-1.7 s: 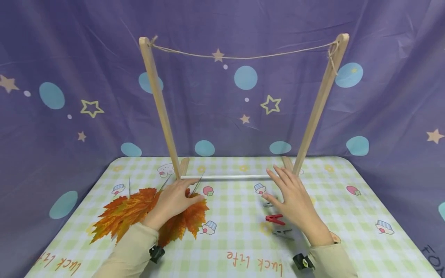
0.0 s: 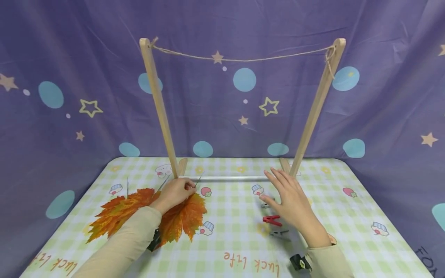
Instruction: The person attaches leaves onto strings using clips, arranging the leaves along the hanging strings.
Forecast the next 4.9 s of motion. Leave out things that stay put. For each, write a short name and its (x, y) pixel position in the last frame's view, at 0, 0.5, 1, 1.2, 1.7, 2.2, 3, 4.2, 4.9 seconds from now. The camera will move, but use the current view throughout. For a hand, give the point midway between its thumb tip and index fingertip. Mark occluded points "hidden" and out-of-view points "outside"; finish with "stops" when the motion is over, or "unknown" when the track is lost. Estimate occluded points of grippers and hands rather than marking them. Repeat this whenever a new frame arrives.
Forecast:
orange maple leaf: (183, 215) (185, 212) (178, 209) (176, 209) (169, 206) (156, 198) (147, 189) (169, 167) (183, 150)
left hand: (191, 189) (191, 186) (189, 181) (190, 180) (191, 180) (189, 177) (188, 167) (193, 135) (194, 119)
right hand: (258, 185) (263, 185) (267, 183) (269, 186) (273, 195) (276, 212) (274, 234) stops

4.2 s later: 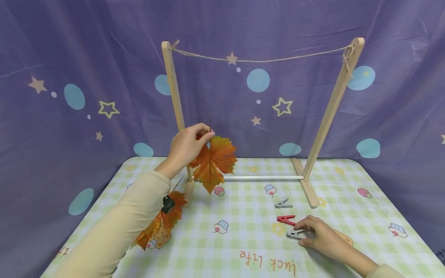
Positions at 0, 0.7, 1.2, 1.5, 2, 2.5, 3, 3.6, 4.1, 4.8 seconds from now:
orange maple leaf: (211, 161) (214, 146) (212, 139) (210, 135) (213, 128) stops
gray clothespin: (296, 235) (296, 234) (296, 230) (296, 230) (295, 222) (285, 204) (272, 184) (258, 163) (252, 148) (244, 125)
left hand: (209, 135) (210, 119) (209, 109) (207, 105) (208, 97) stops
right hand: (289, 236) (290, 235) (291, 232) (291, 232) (289, 224) (282, 203) (268, 182) (255, 163) (249, 149) (241, 124)

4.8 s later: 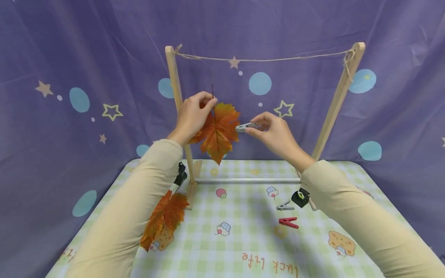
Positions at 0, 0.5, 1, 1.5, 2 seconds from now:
gray clothespin: (246, 127) (240, 112) (234, 96) (226, 81) (224, 77)
left hand: (212, 101) (213, 97) (213, 96) (212, 93) (212, 92)
right hand: (243, 126) (238, 112) (232, 95) (226, 79) (224, 75)

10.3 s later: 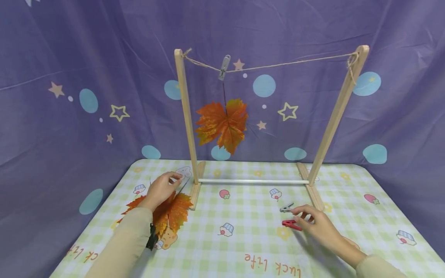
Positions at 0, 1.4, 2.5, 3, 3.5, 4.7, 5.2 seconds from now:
orange maple leaf: (168, 213) (173, 209) (164, 207) (174, 201) (184, 194) (233, 185) (243, 178)
left hand: (177, 179) (179, 188) (174, 175) (182, 169) (193, 165) (235, 149) (246, 139)
right hand: (287, 215) (287, 224) stops

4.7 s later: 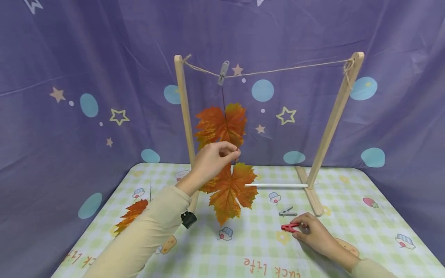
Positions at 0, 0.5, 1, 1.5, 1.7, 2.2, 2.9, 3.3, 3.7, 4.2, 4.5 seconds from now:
orange maple leaf: (230, 189) (239, 180) (246, 171) (249, 162) (251, 157) (254, 144) (252, 137) (253, 136) (253, 135) (250, 134) (248, 134)
red clothespin: (291, 228) (291, 227) (291, 227) (291, 226) (290, 226) (291, 226) (290, 227) (291, 226) (293, 222) (296, 212) (299, 203)
left hand: (234, 153) (245, 143) (251, 134) (252, 124) (253, 120) (257, 107) (253, 101) (254, 99) (252, 98) (249, 97) (248, 98)
right hand: (286, 229) (286, 229) (286, 229) (286, 229) (286, 229) (286, 228) (287, 229) (287, 227) (289, 222) (292, 214) (295, 203)

